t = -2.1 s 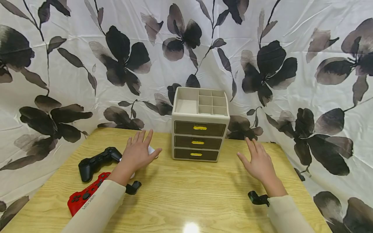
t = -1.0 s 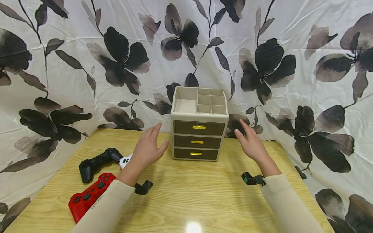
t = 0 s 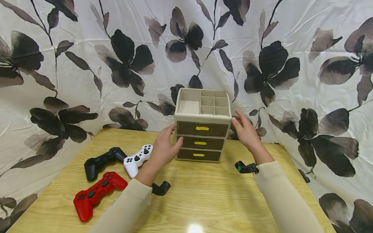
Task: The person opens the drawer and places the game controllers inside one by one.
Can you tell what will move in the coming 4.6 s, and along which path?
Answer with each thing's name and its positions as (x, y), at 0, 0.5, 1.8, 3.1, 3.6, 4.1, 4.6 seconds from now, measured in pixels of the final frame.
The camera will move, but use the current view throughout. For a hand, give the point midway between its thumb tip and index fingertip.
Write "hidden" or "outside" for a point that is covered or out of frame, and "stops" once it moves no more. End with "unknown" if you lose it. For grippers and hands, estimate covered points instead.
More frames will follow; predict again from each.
left hand: (174, 130) (180, 130) (191, 127) stops
right hand: (229, 113) (227, 110) (222, 109) (219, 110) stops

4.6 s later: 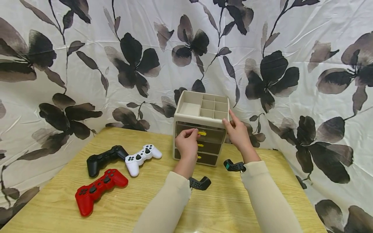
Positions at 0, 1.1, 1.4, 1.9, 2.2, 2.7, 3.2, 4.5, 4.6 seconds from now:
translucent gray drawer with yellow handle: (200, 133) (198, 140) stops
left hand: (192, 129) (189, 139) (187, 141) (181, 144) (169, 145) (157, 147) (150, 145) (143, 152) (143, 152)

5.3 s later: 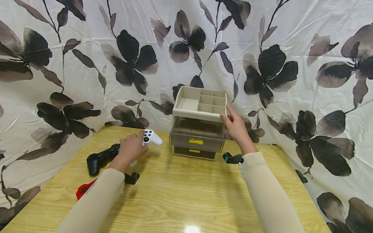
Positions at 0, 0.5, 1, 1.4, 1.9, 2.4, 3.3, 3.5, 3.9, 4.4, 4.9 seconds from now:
white game controller: (142, 142) (140, 127) (143, 114) (148, 109) (157, 106) (168, 104) (191, 107) (195, 108) (199, 114) (201, 122) (202, 125)
left hand: (141, 138) (139, 124) (142, 114) (146, 108) (158, 105) (168, 105) (190, 107) (195, 108) (199, 113) (199, 121) (199, 124)

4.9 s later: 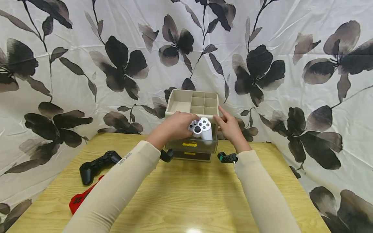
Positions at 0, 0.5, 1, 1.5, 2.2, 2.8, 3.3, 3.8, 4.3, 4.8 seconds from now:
white game controller: (192, 127) (193, 129) (192, 131) (191, 133) (191, 134) (187, 132) stops
left hand: (191, 126) (190, 129) (189, 131) (188, 134) (187, 133) (185, 127) (178, 129) (176, 139) (178, 142) (177, 144)

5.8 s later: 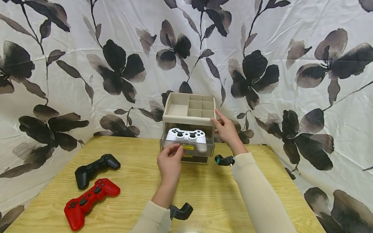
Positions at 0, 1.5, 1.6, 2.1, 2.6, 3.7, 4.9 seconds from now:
translucent gray drawer with yellow handle: (187, 145) (189, 133) (189, 133) stops
left hand: (177, 145) (180, 130) (180, 129) (180, 127) (180, 126) (174, 135) (179, 140)

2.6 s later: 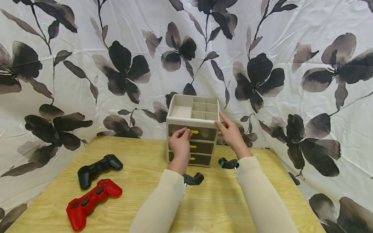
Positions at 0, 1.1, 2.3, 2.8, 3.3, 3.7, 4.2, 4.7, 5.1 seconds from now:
translucent gray drawer with yellow handle: (192, 147) (192, 147) (191, 147) (191, 147) (191, 150) (191, 151) (191, 154) (190, 156) (190, 158)
left hand: (184, 128) (178, 137) (183, 142) (183, 144) (182, 146) (182, 148) (182, 151) (180, 156) (180, 158)

